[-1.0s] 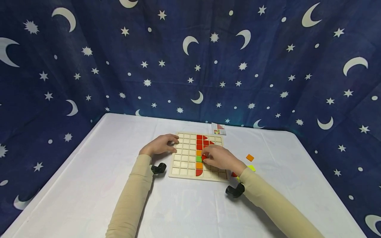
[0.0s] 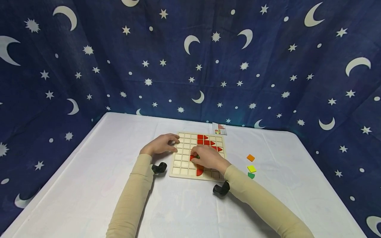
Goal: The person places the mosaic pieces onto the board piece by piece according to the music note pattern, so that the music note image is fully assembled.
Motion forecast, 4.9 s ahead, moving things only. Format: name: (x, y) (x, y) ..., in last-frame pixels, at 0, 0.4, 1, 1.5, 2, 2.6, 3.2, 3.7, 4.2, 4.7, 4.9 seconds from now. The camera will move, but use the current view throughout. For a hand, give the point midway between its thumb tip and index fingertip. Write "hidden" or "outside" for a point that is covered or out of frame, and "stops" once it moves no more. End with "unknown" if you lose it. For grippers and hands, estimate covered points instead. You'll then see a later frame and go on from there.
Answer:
red quarter-circle tile: (236, 174) (236, 174) (236, 174) (236, 174) (235, 169) (235, 163) (231, 164) (218, 154) (185, 157) stops
right hand: (192, 159) (192, 159) (222, 153) (241, 170) (236, 168) (234, 166) (233, 166) (218, 157) (186, 159) stops

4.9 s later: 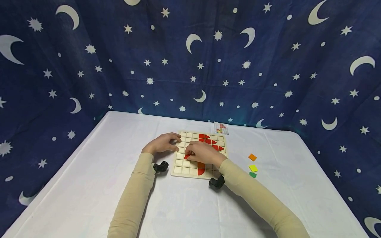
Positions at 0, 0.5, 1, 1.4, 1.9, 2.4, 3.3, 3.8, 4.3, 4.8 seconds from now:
orange square tile: (252, 157) (252, 157) hidden hidden hidden (251, 156) (220, 157) (187, 162) stops
right hand: (187, 159) (202, 152) (239, 156) (249, 165) (251, 164) (253, 158) (221, 158) (189, 164) (187, 164) (205, 163)

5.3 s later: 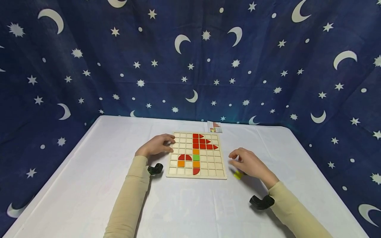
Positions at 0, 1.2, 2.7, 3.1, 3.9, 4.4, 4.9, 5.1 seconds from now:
yellow square tile: hidden (246, 163) (233, 157) (202, 160) (188, 164) stops
right hand: (231, 161) (248, 165) (233, 159) (202, 162) (189, 165) (189, 165) (222, 158) (235, 160)

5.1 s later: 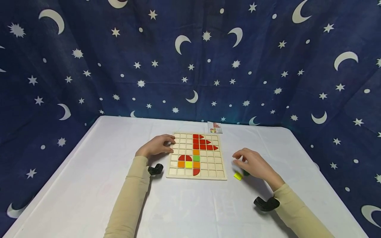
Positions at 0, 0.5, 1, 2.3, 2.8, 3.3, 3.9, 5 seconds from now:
green quarter-circle tile: (246, 173) (246, 173) (247, 171) (244, 168) (243, 167) (242, 168) (239, 166) (182, 170)
right hand: (235, 161) (247, 171) (247, 173) (245, 171) (243, 170) (243, 170) (240, 168) (183, 173)

